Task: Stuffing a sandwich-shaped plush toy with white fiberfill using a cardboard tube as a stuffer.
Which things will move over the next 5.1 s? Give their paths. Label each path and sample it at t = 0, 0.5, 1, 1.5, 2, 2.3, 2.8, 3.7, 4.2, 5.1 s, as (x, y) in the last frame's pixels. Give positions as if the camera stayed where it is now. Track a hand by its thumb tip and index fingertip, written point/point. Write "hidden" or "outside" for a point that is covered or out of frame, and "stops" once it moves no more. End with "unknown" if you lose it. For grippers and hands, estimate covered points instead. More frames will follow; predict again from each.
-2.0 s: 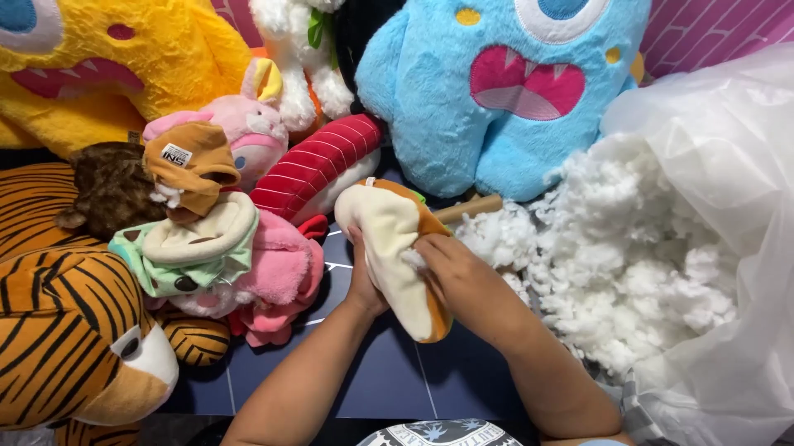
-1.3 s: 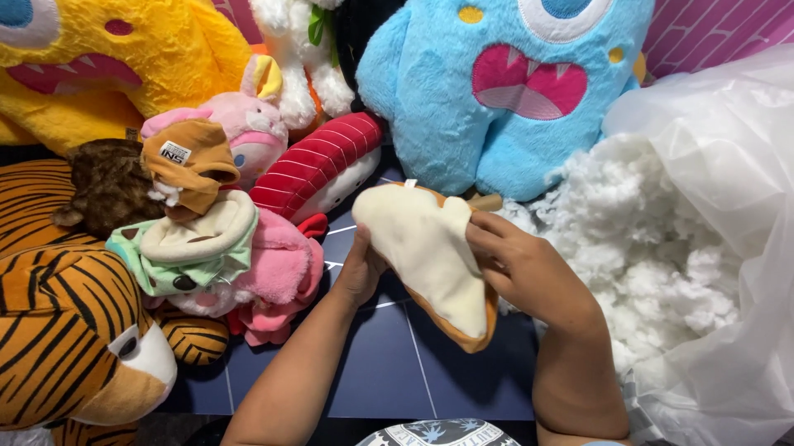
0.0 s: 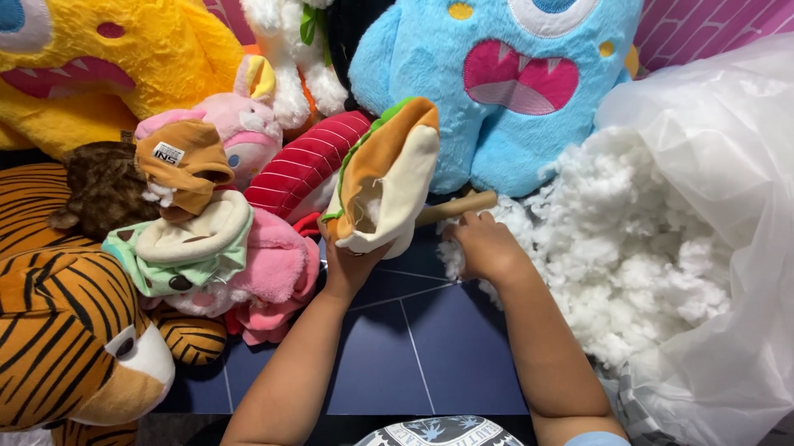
sandwich-shaped plush toy: (385, 177) (388, 183) (394, 182) (387, 179) (402, 184) (443, 218) (453, 220) (442, 212) (423, 210) (416, 202)
small tuft of white fiberfill: (453, 254) (456, 233) (446, 240) (428, 268) (435, 233) (412, 232) (458, 204) hidden hidden hidden
left hand: (389, 236)/(346, 202) (396, 241)/(357, 211) (404, 240)/(357, 213) (396, 230)/(345, 206) (406, 242)/(359, 211) (435, 276)/(393, 233) (431, 282)/(397, 241) (434, 276)/(397, 235) (412, 250)/(378, 210) (411, 245)/(371, 212)
right hand: (461, 278)/(451, 239) (479, 227)/(460, 212) (456, 230)/(444, 213) (424, 284)/(419, 256) (438, 241)/(428, 226) (420, 254)/(401, 244) (446, 231)/(435, 223) (408, 246)/(416, 235) (458, 204)/(465, 197) (460, 227)/(462, 231)

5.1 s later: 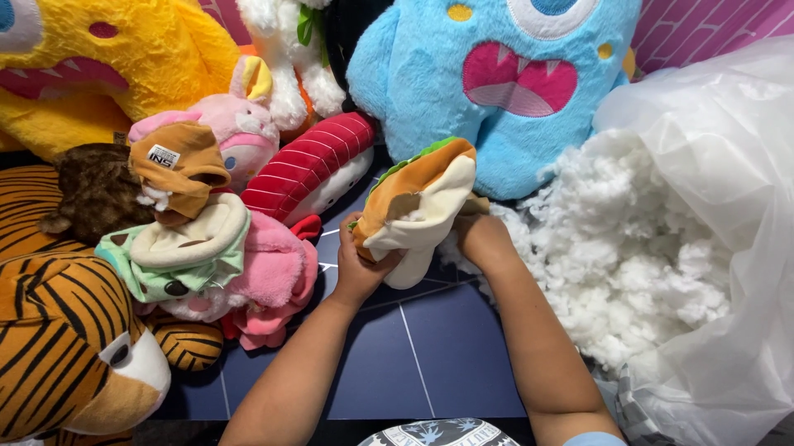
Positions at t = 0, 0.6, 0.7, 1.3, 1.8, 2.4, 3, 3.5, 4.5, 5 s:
sandwich-shaped plush toy: (416, 207) (415, 208) (413, 207) (409, 204) (411, 206) (408, 204) (402, 202) stops
left hand: (411, 250)/(370, 217) (407, 250)/(364, 217) (405, 249)/(363, 217) (404, 248)/(358, 215) (404, 250)/(360, 217) (402, 248)/(356, 216) (397, 245)/(350, 214) stops
right hand: (460, 231)/(462, 236) (432, 268)/(446, 239) (440, 261)/(446, 242) (473, 188)/(469, 178) (447, 260)/(462, 174) (459, 251)/(454, 225) (441, 253)/(448, 240) (446, 262)/(448, 248) (444, 246)/(449, 181) (433, 246)/(423, 229)

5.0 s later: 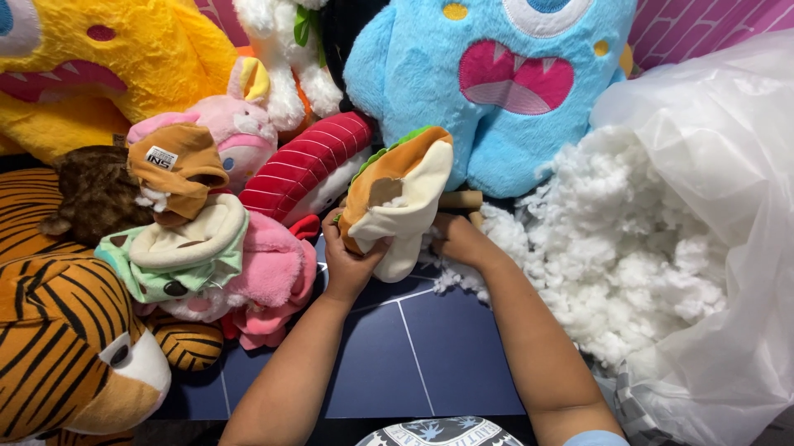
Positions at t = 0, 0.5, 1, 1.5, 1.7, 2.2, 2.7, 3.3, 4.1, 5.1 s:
sandwich-shaped plush toy: (396, 197) (403, 201) (401, 208) (424, 212) (425, 213) (420, 216) (415, 220) (437, 249) (384, 260) (410, 255)
long cardboard tube: (458, 199) (458, 199) (458, 199) (458, 199) (458, 199) (458, 199) (458, 199) (458, 199) (458, 199) (626, 255)
handful of white fiberfill: (457, 258) (511, 166) (452, 173) (407, 210) (423, 201) (403, 217) hidden hidden hidden hidden
left hand: (395, 239)/(346, 209) (399, 243)/(352, 212) (400, 247)/(354, 215) (410, 258)/(377, 227) (407, 253)/(379, 235) (391, 241)/(380, 231) (376, 243)/(369, 240) (388, 267)/(399, 250) (343, 216)/(352, 222) (369, 239)/(377, 238)
right hand: (432, 243)/(422, 227) (507, 192)/(522, 181) (469, 210)/(459, 185) (418, 230)/(419, 239) (429, 220)/(429, 215) (394, 239)/(393, 236) (397, 243)/(387, 236) (411, 238)/(391, 228) (419, 201)/(418, 188) (611, 244)/(616, 247)

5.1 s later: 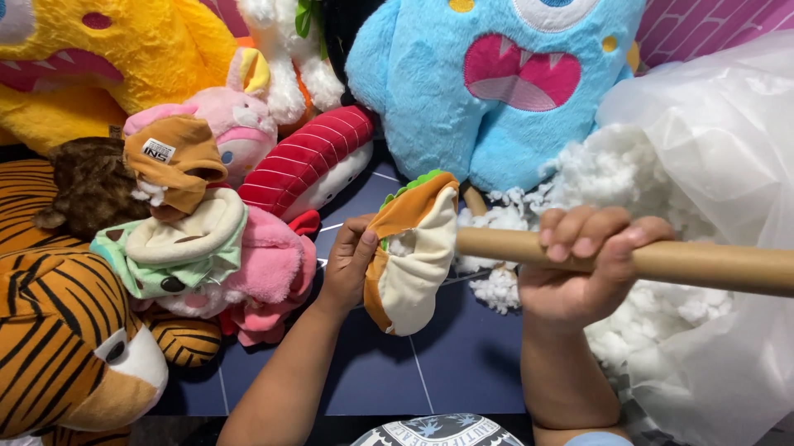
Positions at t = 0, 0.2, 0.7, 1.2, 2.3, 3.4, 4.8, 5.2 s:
sandwich-shaped plush toy: (411, 253) (419, 257) (427, 262) (417, 259) (438, 258) (399, 258) (395, 254) (392, 255)
long cardboard tube: (633, 256) (538, 246) (511, 247) (478, 255) (528, 343) (539, 336) (535, 335) (458, 250)
left hand: (370, 236)/(377, 235) (381, 240)/(389, 246) (384, 238)/(392, 244) (360, 230)/(373, 234) (386, 258)/(393, 256) (365, 222)/(385, 230) (370, 234)/(379, 217) (377, 233)/(384, 217)
right hand: (618, 245)/(622, 248) (465, 242)/(484, 244) (537, 233)/(590, 198) (476, 241)/(539, 223) (584, 433)/(572, 398) (595, 370)/(659, 370) (567, 367)/(605, 372) (441, 242)/(465, 218)

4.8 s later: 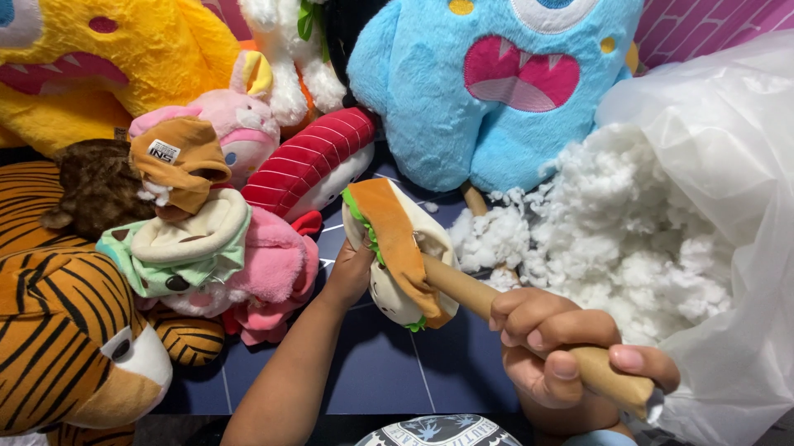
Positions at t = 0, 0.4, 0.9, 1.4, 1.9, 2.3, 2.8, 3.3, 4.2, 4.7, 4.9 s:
sandwich-shaped plush toy: (397, 254) (394, 254) (410, 253) (413, 249) (407, 250) (406, 250) (404, 259) (404, 258) (411, 254) (411, 254) (413, 267)
long cardboard tube: (533, 328) (458, 248) (494, 257) (560, 297) (538, 286) (476, 269) (443, 274) (462, 247) (532, 300) (583, 312) (465, 268)
left hand: (372, 234)/(381, 217) (378, 233)/(385, 217) (407, 261)/(411, 241) (387, 234)/(404, 233) (369, 220)/(401, 241) (365, 221)/(399, 239) (371, 220)/(404, 250) (369, 219)/(402, 248) (372, 229)/(402, 231) (369, 230)/(399, 228) (382, 235)/(407, 267)
right hand: (566, 359)/(602, 365) (442, 240)/(466, 216) (481, 249)/(504, 239) (582, 288)/(615, 284) (560, 268)/(595, 261) (452, 256)/(481, 251) (411, 266)/(433, 254) (442, 237)/(465, 230) (545, 294)/(581, 300) (634, 308)/(662, 311) (439, 257)/(464, 248)

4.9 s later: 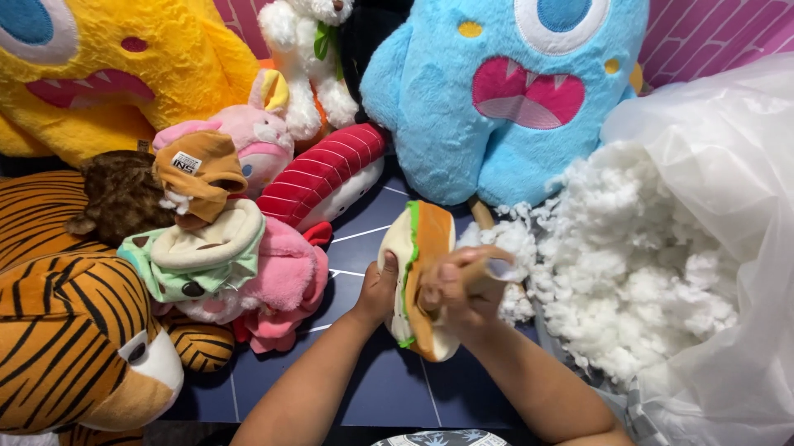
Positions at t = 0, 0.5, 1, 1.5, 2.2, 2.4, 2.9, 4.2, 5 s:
sandwich-shaped plush toy: (419, 279) (415, 274) (414, 278) (435, 278) (421, 285) (413, 288) (411, 281) (417, 268) (433, 270)
long cardboard tube: (471, 280) (475, 280) (481, 293) (538, 220) (532, 260) (455, 260) (470, 272) (499, 238) (533, 249)
left hand: (390, 247)/(414, 279) (384, 237)/(411, 275) (385, 236)/(407, 273) (434, 292)/(433, 263) (402, 239)/(416, 244) (396, 237)/(409, 242) (403, 235)/(411, 241) (415, 299)/(411, 245) (424, 302)/(422, 243)
right hand: (446, 269)/(471, 260) (441, 271)/(470, 266) (463, 276)/(493, 271) (552, 190)/(567, 182) (519, 236)/(546, 222) (433, 251)/(447, 235) (439, 258)/(462, 250) (493, 216)/(509, 211) (546, 228)/(566, 223)

